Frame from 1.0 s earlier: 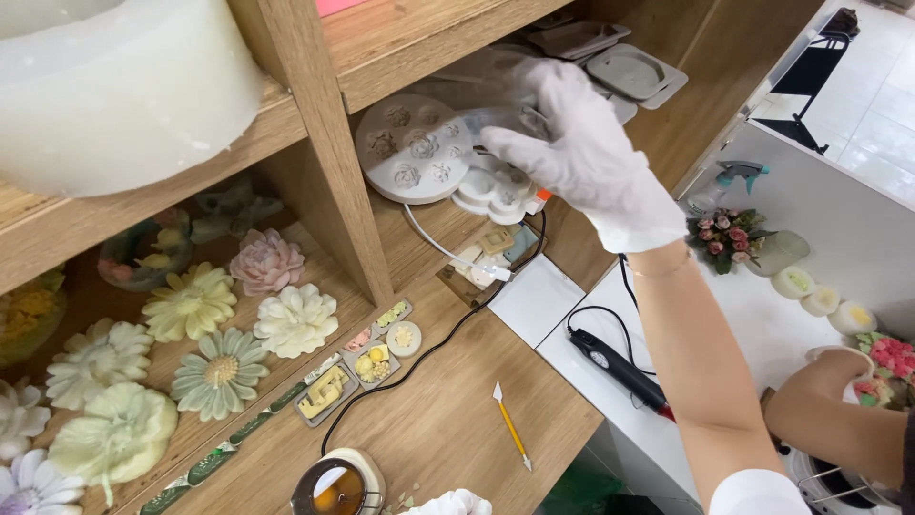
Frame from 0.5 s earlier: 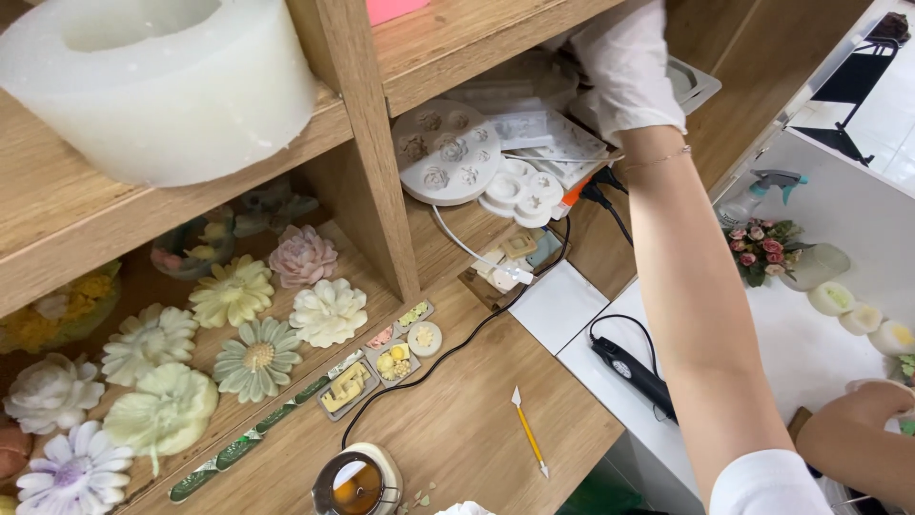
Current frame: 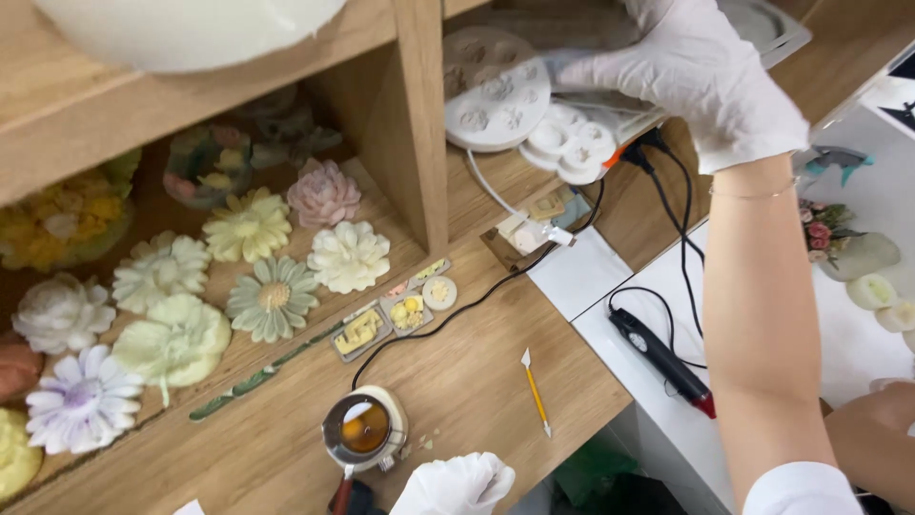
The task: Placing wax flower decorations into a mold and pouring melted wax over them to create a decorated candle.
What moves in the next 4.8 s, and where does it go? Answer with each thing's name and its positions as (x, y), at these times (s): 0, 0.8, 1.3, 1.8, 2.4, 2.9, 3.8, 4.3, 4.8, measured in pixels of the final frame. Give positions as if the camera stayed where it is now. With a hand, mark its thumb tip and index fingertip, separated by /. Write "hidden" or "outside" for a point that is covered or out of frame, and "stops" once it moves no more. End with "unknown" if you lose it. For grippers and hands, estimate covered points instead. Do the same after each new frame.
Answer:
translucent plastic bag: (532, 60) (555, 17) outside (507, 58) hidden hidden hidden hidden hidden
right hand: (572, 65)/(567, 1) (578, 9)/outside outside (640, 177)/(650, 160) (571, 387)/(565, 372) (442, 452)/(433, 435) (481, 366)/(478, 356) (479, 233)/(477, 223) (411, 194)/(414, 191)

